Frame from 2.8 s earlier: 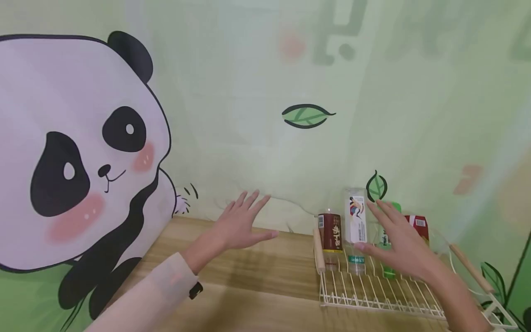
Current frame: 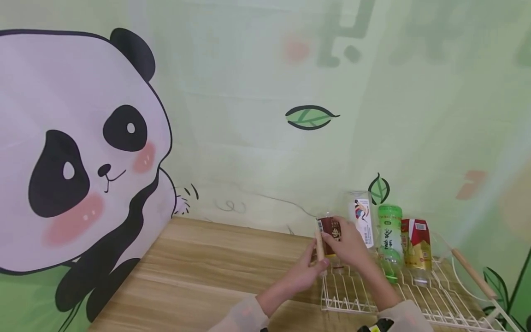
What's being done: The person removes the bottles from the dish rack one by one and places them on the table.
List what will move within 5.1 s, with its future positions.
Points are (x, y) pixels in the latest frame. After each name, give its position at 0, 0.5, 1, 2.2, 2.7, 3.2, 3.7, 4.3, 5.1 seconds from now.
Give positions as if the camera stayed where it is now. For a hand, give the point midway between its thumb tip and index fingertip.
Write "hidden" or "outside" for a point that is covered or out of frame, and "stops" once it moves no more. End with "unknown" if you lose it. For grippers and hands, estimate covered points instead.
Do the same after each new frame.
brown-label plastic bottle: (330, 238) (332, 238) (331, 239) (346, 217) (346, 218) (344, 218) (333, 216) (321, 220) (311, 237)
left hand: (315, 240) (315, 240) (315, 240) (314, 242) (315, 241) (314, 242) (312, 240) (294, 204) (302, 225)
right hand: (321, 220) (325, 229) (327, 233) (340, 214) (341, 216) (339, 216) (328, 214) (319, 217) (312, 233)

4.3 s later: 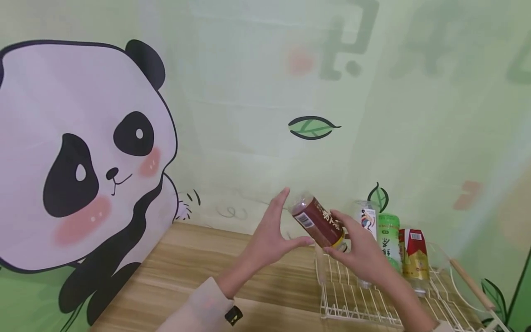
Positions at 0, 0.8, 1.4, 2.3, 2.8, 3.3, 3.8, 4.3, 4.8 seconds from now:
brown-label plastic bottle: (322, 226) (313, 243) (311, 251) (303, 252) (282, 232) (244, 211) (205, 213) (196, 221) (196, 229)
left hand: (296, 210) (303, 231) (301, 242) (291, 243) (275, 228) (242, 208) (207, 210) (197, 218) (198, 228)
right hand: (319, 224) (313, 240) (308, 245) (314, 238) (337, 226) (353, 216) (354, 218) (350, 223) (354, 227)

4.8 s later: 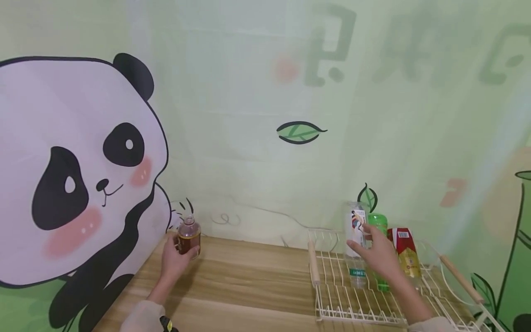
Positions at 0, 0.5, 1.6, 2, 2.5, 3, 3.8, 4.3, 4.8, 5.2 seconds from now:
clear white-label water bottle: (356, 240) (356, 240) (355, 240) (352, 239) (352, 238) (351, 234) (340, 221) (317, 230) (310, 246) (309, 249)
left hand: (192, 235) (195, 237) (194, 238) (194, 238) (193, 237) (187, 212) (249, 206) (277, 221) (291, 240) (290, 245)
right hand: (345, 227) (345, 228) (350, 238) (347, 240) (346, 239) (345, 236) (334, 224) (318, 231) (307, 243) (305, 246)

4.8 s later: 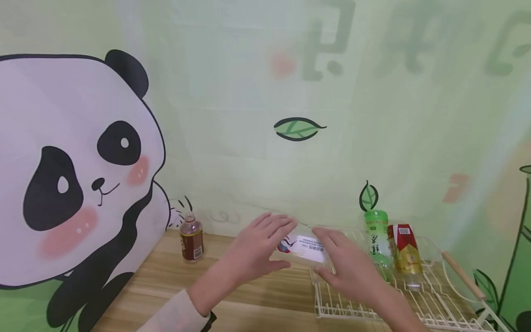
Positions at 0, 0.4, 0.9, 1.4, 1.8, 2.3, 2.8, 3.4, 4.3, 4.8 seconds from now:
clear white-label water bottle: (303, 248) (302, 251) (300, 252) (300, 253) (298, 252) (289, 242) (275, 231) (257, 221) (232, 216) (229, 221)
left hand: (289, 239) (288, 244) (286, 244) (286, 244) (282, 244) (270, 236) (257, 228) (246, 223) (229, 220) (228, 225)
right hand: (306, 241) (304, 245) (301, 246) (300, 246) (300, 244) (321, 232) (338, 233) (343, 232) (340, 235) (334, 230)

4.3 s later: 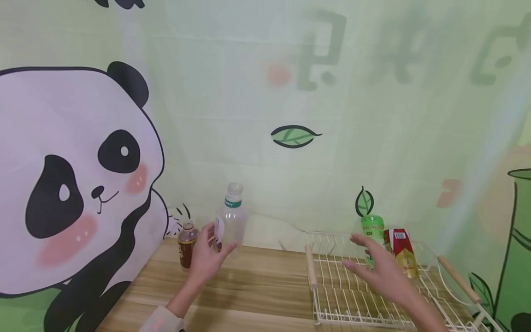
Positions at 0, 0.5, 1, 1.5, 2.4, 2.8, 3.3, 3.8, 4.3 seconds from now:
clear white-label water bottle: (231, 222) (227, 227) (224, 230) (223, 230) (225, 233) (225, 237) stops
green plastic bottle: (373, 239) (373, 239) (373, 239) (373, 239) (374, 250) (371, 248) stops
left hand: (227, 226) (226, 231) (225, 232) (225, 232) (225, 238) (224, 241) (225, 244) stops
right hand: (337, 240) (331, 235) (334, 228) (351, 228) (362, 233) (361, 236) (359, 239) (361, 242) (363, 245)

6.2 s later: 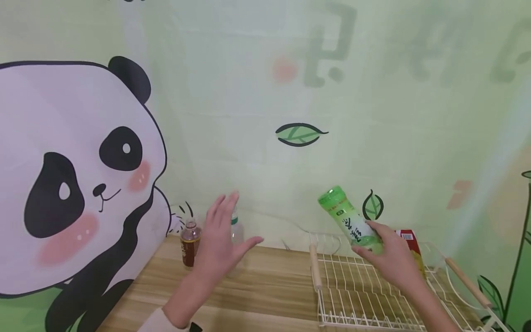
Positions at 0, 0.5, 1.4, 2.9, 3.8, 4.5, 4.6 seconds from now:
green plastic bottle: (353, 223) (328, 236) (309, 263) (286, 240) (262, 241) (258, 245) (258, 246)
left hand: (249, 213) (288, 225) (301, 254) (283, 237) (261, 233) (257, 237) (257, 238)
right hand: (349, 229) (331, 239) (308, 258) (356, 231) (399, 230) (404, 244) (403, 244)

